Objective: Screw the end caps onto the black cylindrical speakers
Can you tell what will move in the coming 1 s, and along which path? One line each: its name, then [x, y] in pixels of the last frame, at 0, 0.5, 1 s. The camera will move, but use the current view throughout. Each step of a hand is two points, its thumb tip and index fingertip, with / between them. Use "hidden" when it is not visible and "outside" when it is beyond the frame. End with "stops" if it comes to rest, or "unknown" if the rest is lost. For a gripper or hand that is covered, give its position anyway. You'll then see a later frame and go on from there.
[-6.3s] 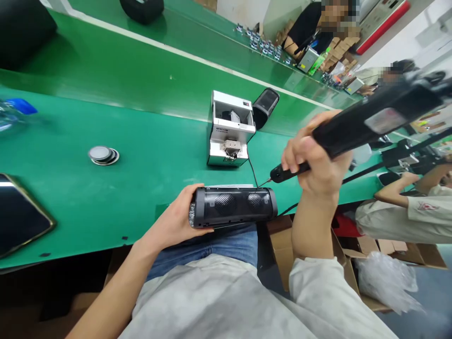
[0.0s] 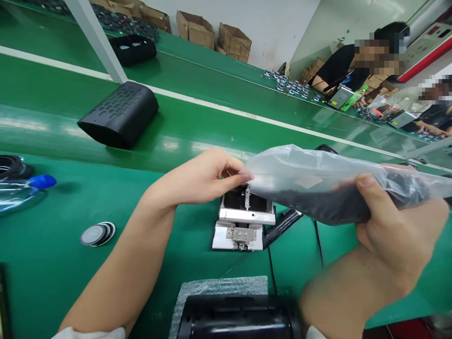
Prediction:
clear plastic bag of screws: [339, 186] [323, 193] [316, 195]
left hand: [258, 182]/[246, 192] [246, 183]/[237, 194] [235, 178]/[225, 188]
right hand: [355, 170]/[365, 174] [351, 177]/[372, 177] [337, 184]/[363, 181]

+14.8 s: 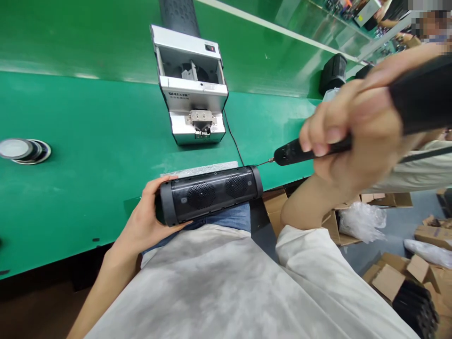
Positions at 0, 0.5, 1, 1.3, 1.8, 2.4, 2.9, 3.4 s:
black electric screwdriver: [378, 121] [350, 123] [373, 16] hidden hidden [402, 88] [345, 114] [395, 87]
left hand: [191, 213]/[172, 176] [190, 214]/[171, 176] [185, 216]/[153, 169] [186, 215]/[157, 169] [187, 216]/[159, 170] [184, 212]/[159, 170] [183, 211]/[165, 174] [186, 214]/[164, 175]

